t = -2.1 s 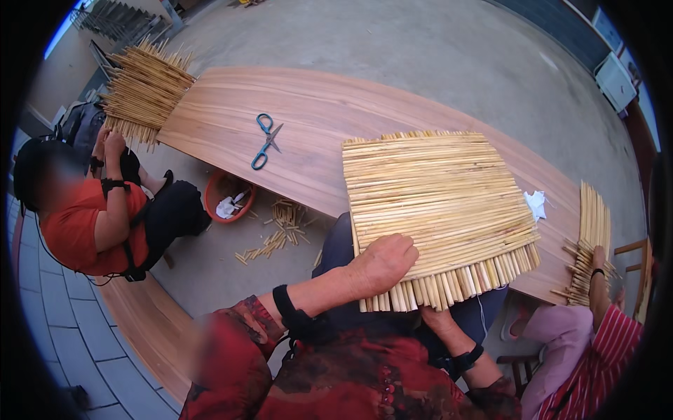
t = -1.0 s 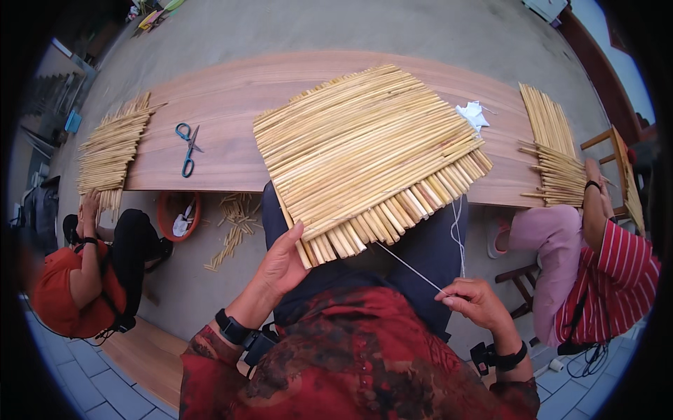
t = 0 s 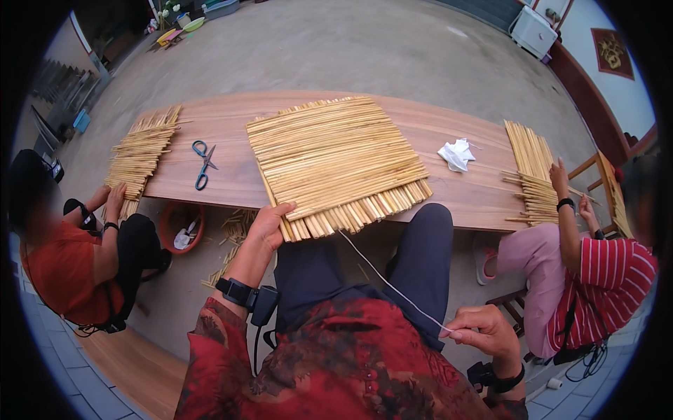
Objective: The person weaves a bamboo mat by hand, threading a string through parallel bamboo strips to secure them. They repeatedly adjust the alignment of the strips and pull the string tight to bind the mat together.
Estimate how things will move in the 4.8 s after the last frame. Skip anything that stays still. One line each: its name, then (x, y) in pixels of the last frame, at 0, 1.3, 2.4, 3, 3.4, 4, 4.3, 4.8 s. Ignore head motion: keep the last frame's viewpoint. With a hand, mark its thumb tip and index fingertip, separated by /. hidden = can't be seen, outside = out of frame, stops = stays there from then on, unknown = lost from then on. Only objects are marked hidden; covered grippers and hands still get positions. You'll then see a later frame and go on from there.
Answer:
bamboo strip mat: (336, 163) (354, 165) (354, 165) (354, 165) (354, 165) (360, 164) (366, 162) (370, 172)
white string with needle: (389, 285) (381, 275) (435, 293) (401, 282) (414, 292) (352, 301) (349, 303) (343, 309)
left hand: (294, 203)/(296, 198) (236, 254)/(237, 254) (439, 305)/(447, 268) (386, 288)/(385, 288) (400, 301)/(401, 298) (302, 231)/(318, 209) (315, 223)/(332, 210) (298, 233)/(305, 221)
right hand: (450, 338)/(443, 335) (522, 278)/(521, 279) (446, 286)/(447, 283) (466, 255)/(467, 250) (471, 233)/(466, 236) (407, 259)/(402, 260) (381, 252)/(376, 254) (401, 241)/(397, 244)

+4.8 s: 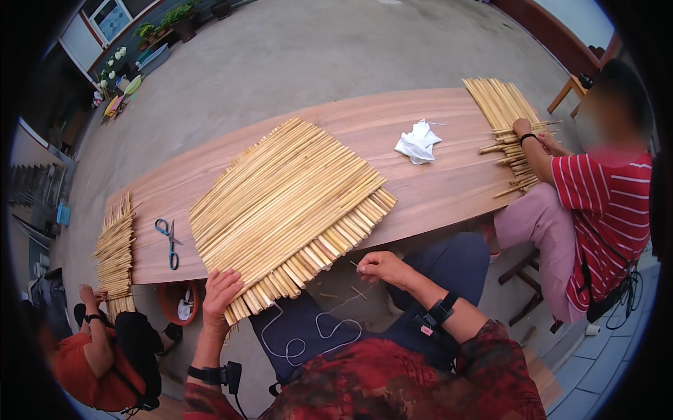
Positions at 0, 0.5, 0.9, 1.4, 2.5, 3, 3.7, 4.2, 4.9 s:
bamboo strip mat: (289, 213) (280, 218) (284, 220) (285, 219) (287, 212) (272, 215) (276, 220) (265, 225) (277, 218)
white string with needle: (310, 352) (324, 348) (333, 345) (356, 348) (354, 336) (337, 338) (314, 349) (308, 351) (307, 350)
left hand: (239, 295)/(240, 283) (235, 306)/(238, 292) (207, 301)/(210, 290) (247, 292)/(238, 281) (242, 281)/(247, 270) (253, 282)/(258, 271) (252, 296)/(256, 282) (239, 302)/(239, 290) (252, 302)/(262, 285)
right hand: (357, 268)/(356, 271) (398, 209)/(396, 213) (382, 185)/(380, 187) (387, 178)/(383, 181) (389, 175)/(387, 177) (390, 185)/(387, 193) (333, 311)/(332, 313) (328, 291)/(323, 295) (322, 292)/(317, 296)

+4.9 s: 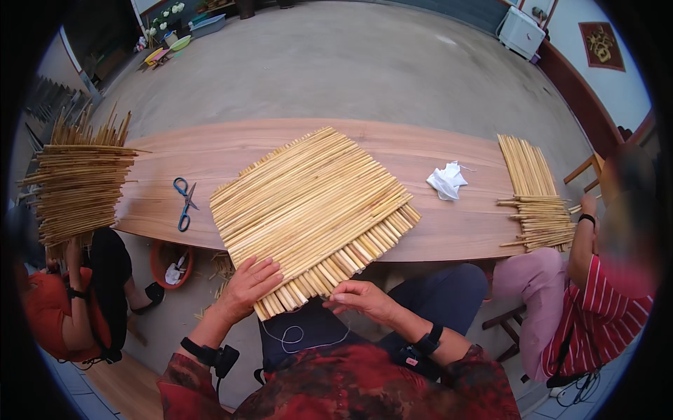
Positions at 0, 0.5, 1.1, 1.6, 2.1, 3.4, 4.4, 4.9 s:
bamboo strip mat: (313, 218) (321, 227) (290, 155) (284, 145) (294, 236) (294, 246) stops
white string with needle: (308, 345) (309, 348) (303, 363) (298, 391) (295, 346) (292, 337) stops
left hand: (265, 290)/(281, 276) (270, 291)/(272, 277) (187, 227)/(168, 208) (190, 224)/(179, 200) (241, 285)/(235, 268) (245, 275)/(255, 273) stops
right hand: (336, 296)/(328, 298) (345, 306)/(340, 308) (358, 278)/(350, 276) (339, 286)/(329, 285) (260, 261)/(255, 264) (272, 282)/(272, 277) stops

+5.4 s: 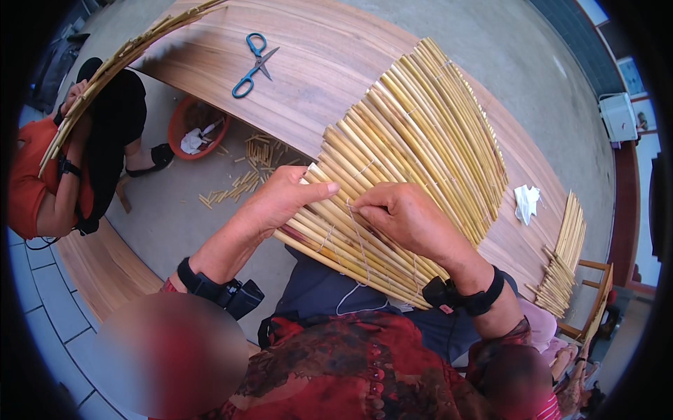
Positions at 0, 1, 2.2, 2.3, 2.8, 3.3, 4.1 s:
bamboo strip mat: (406, 176) (400, 195) (571, 314) (556, 324) (506, 319) (489, 306) (489, 305)
white string with needle: (355, 286) (356, 296) (495, 353) (391, 294) hidden hidden hidden
left hand: (336, 185)/(339, 185) (294, 204)/(328, 200) (508, 339)/(550, 319) (492, 357)/(534, 346) (429, 362)/(448, 361) (419, 356)/(432, 361) (416, 355)/(428, 359)
right hand: (365, 210)/(359, 205) (378, 210)/(380, 202) (528, 330)/(525, 314) (508, 344)/(505, 328) (423, 336)/(441, 318) (451, 348)/(471, 322) (567, 355)/(581, 330)

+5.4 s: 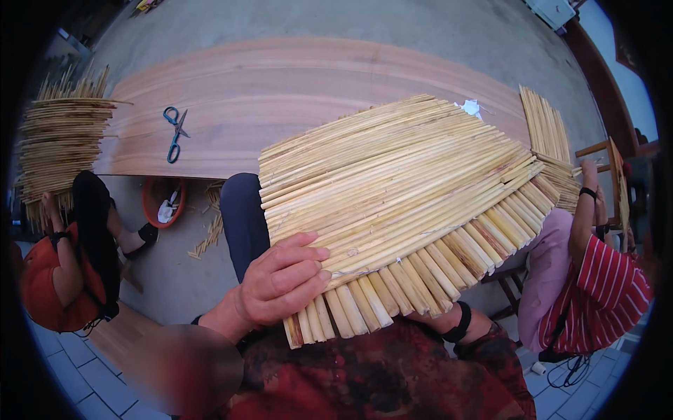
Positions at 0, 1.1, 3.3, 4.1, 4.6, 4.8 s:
bamboo strip mat: (400, 205) (391, 182) (326, 185) (329, 196) (347, 181) (352, 181)
white string with needle: hidden (314, 289) (319, 222) (380, 52) (368, 92) (396, 92)
left hand: (320, 284)/(325, 276) (307, 236)/(319, 223) (283, 242)/(293, 234) (291, 230)/(259, 198) (327, 225)/(335, 210) (322, 235)/(329, 238)
right hand: (410, 293)/(408, 243) (393, 288)/(389, 266) (340, 210)/(329, 188) unknown

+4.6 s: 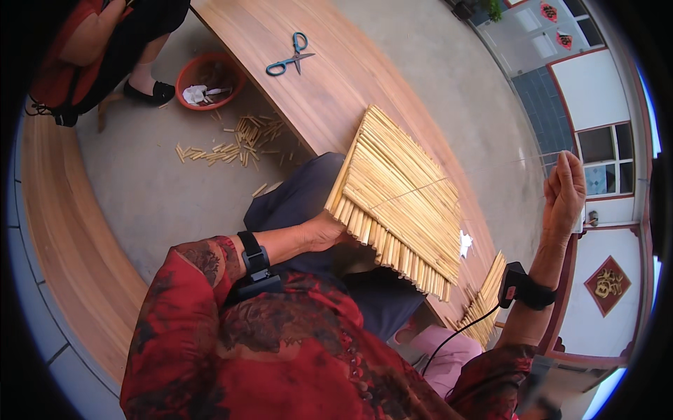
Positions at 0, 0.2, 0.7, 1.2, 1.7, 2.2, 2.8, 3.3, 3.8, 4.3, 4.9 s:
bamboo strip mat: (397, 202) (398, 204) (399, 202) (398, 202) (391, 202) (389, 192) (389, 196) (401, 193) (394, 188) (403, 191) (407, 194)
white string with needle: (463, 173) (470, 184) (484, 177) (496, 177) (427, 189) (421, 187) (432, 185) (426, 174) (430, 167) (400, 185) (404, 192)
left hand: (363, 216)/(368, 212) (350, 220)/(348, 226) (336, 232)/(334, 236) (351, 205)/(351, 188) (326, 217)/(327, 198) (331, 222)/(332, 195) (302, 201)/(308, 187) (338, 231)/(351, 194) (337, 251)/(348, 206) (336, 203)/(348, 200) (344, 213)/(348, 210)
right hand: (565, 155)/(560, 149) (567, 159)/(564, 153) (597, 150)/(597, 141) (639, 165)/(641, 157) (470, 182)/(469, 174) (370, 210)/(372, 206) (397, 207)/(393, 216) (405, 171)/(393, 171) (390, 163)/(377, 169) (432, 198)/(431, 192) (392, 229)/(389, 223)

